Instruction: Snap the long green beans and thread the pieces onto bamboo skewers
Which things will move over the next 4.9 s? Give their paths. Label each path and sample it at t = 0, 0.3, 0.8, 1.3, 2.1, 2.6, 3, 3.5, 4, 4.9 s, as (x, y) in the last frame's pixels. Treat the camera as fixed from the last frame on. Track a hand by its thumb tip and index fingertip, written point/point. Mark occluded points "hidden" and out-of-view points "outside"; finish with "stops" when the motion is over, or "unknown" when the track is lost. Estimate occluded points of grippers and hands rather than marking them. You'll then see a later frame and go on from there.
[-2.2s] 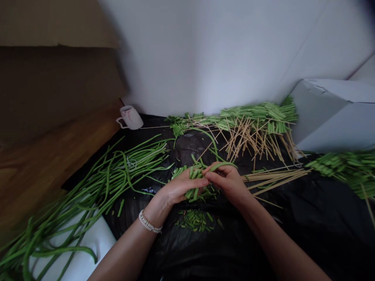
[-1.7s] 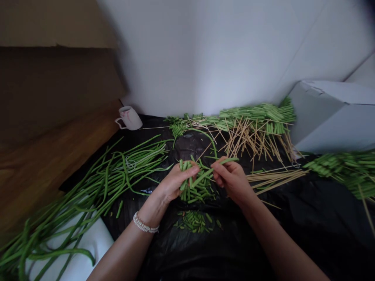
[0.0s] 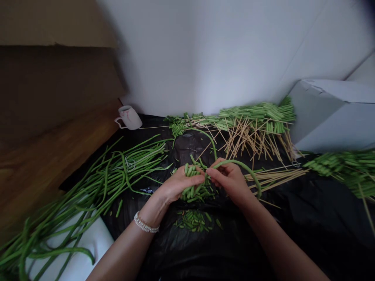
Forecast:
long green bean: (240, 164) (235, 164) (235, 167) (232, 168) (233, 177) (230, 162) (221, 162) (220, 162) (220, 160) (202, 165)
handful of snapped bean pieces: (191, 172) (191, 172) (183, 174) (191, 174) (180, 174) (191, 173) (193, 174) (192, 173) (186, 174) hidden
left hand: (206, 178)/(203, 178) (208, 178)/(203, 178) (188, 154)/(186, 163) (206, 179)/(201, 180) (188, 159)/(186, 163) (207, 178)/(201, 179) (209, 182)/(205, 182) (210, 181)/(204, 180) (196, 165)/(194, 169) (203, 168)/(204, 166)
right hand: (206, 170)/(211, 176) (211, 165)/(214, 169) (212, 165)/(215, 170) (209, 172)/(211, 172) (205, 172)/(207, 174) (211, 167)/(211, 168) (204, 173)/(207, 176) (203, 171)/(206, 175) (215, 163)/(216, 173) (200, 172)/(203, 181)

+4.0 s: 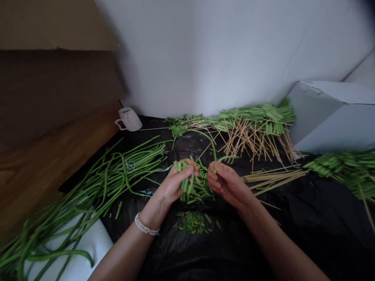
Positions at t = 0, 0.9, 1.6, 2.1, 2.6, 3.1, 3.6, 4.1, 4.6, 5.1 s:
long green bean: (219, 161) (201, 166) (207, 165) (209, 171) (200, 174) (199, 177) (199, 177) hidden hidden hidden
long green bean: (210, 139) (210, 139) (210, 139) (210, 139) (210, 139) (210, 139) (210, 139) (210, 139) (212, 146) (218, 144)
left hand: (195, 166)/(193, 170) (202, 169)/(204, 168) (207, 179)/(205, 186) (208, 179)/(207, 181) (201, 169)/(204, 172) (207, 181)/(204, 186) (206, 178)/(207, 186) (190, 159)/(191, 169) (193, 160)/(195, 167) (202, 166)/(203, 174)
right hand: (214, 165)/(215, 174) (200, 174)/(202, 183) (206, 169)/(205, 171) (207, 169)/(210, 180) (195, 183)/(199, 193) (201, 176)/(213, 188) (204, 172)/(211, 185) (252, 143)/(242, 164) (219, 172)/(221, 175) (222, 157)/(221, 160)

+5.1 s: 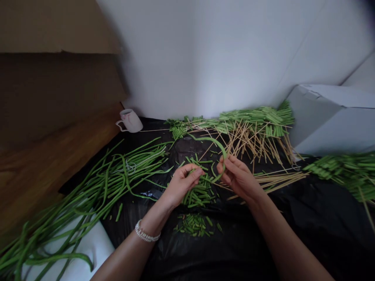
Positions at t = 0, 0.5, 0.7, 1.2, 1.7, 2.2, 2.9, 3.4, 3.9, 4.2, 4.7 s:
long green bean: (220, 146) (216, 142) (236, 138) (250, 154) (249, 155) (247, 154) (250, 156) (252, 159) (254, 163) (249, 162) (234, 160)
left hand: (204, 168)/(205, 176) (211, 180)/(208, 188) (205, 172)/(203, 177) (199, 167)/(197, 174) (205, 179)/(206, 165) (206, 177)/(207, 170) (200, 167)/(201, 167) (199, 168)/(197, 176) (208, 181)/(207, 185) (198, 172)/(197, 167) (208, 189)/(203, 193)
right hand: (224, 159)/(223, 162) (218, 165)/(217, 166) (216, 170)/(220, 169) (209, 171)/(212, 170) (212, 170)/(214, 173) (209, 172)/(213, 176) (212, 168)/(215, 171) (206, 172)/(210, 172) (213, 166)/(216, 166) (211, 174)/(212, 175) (216, 167)/(219, 171)

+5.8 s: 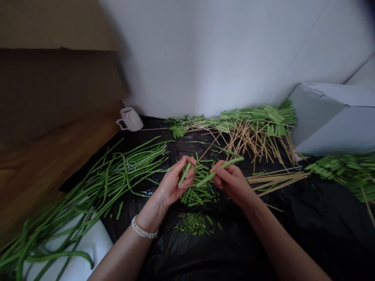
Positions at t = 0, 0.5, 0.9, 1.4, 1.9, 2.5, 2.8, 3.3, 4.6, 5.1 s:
long green bean: (233, 161) (227, 162) (234, 161) (228, 164) (222, 158) (233, 164) (234, 168) (234, 186) (231, 164) (257, 163)
handful of snapped bean pieces: (185, 173) (194, 181) (187, 168) (187, 174) (194, 183) (190, 174) (186, 172) (185, 172) (190, 179) (194, 178)
left hand: (189, 158)/(195, 165) (213, 186)/(209, 188) (200, 165)/(196, 170) (201, 167)/(198, 173) (211, 182)/(210, 193) (199, 164)/(197, 173) (189, 156)/(188, 166) (189, 157)/(188, 165) (208, 179)/(205, 190) (209, 180)/(206, 185)
right hand: (216, 167)/(213, 174) (216, 165)/(218, 170) (210, 172)/(209, 169) (206, 176)/(206, 178) (216, 165)/(216, 173) (209, 172)/(207, 167) (208, 171)/(205, 167) (198, 181)/(196, 182) (216, 166)/(217, 170) (204, 172)/(213, 180)

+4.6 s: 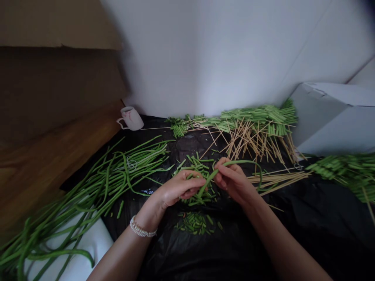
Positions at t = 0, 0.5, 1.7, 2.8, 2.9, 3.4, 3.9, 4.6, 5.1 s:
long green bean: (232, 163) (259, 162) (231, 169) (224, 174) (228, 165) (226, 162) (228, 164) (224, 169) (209, 160)
left hand: (208, 179)/(205, 189) (210, 180)/(206, 184) (199, 162)/(198, 174) (211, 182)/(207, 180) (207, 176)/(204, 177) (210, 180)/(205, 187) (211, 183)/(209, 188) (196, 167)/(199, 168) (208, 176)/(205, 181)
right hand: (217, 166)/(218, 169) (205, 172)/(213, 179) (206, 174)/(209, 192) (191, 196)/(202, 208) (197, 186)/(206, 203) (206, 170)/(215, 183) (206, 174)/(214, 189) (197, 189)/(205, 205) (196, 190)/(208, 210)

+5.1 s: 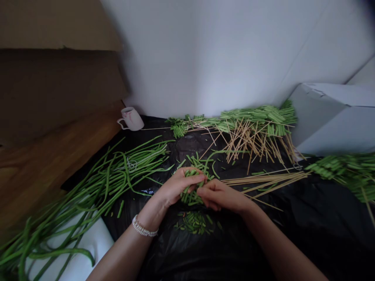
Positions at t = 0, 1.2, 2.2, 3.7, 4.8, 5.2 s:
long green bean: (209, 160) (219, 154) (215, 181) (216, 157) (197, 160) (206, 167)
left hand: (207, 176)/(204, 181) (210, 180)/(205, 183) (210, 187)/(205, 188) (202, 180)/(203, 182) (202, 172)/(199, 178) (207, 182)/(205, 185)
right hand: (196, 190)/(207, 209) (208, 172)/(212, 187) (193, 206)/(203, 210) (205, 174)/(206, 177) (199, 178)/(204, 190) (200, 175)/(209, 181)

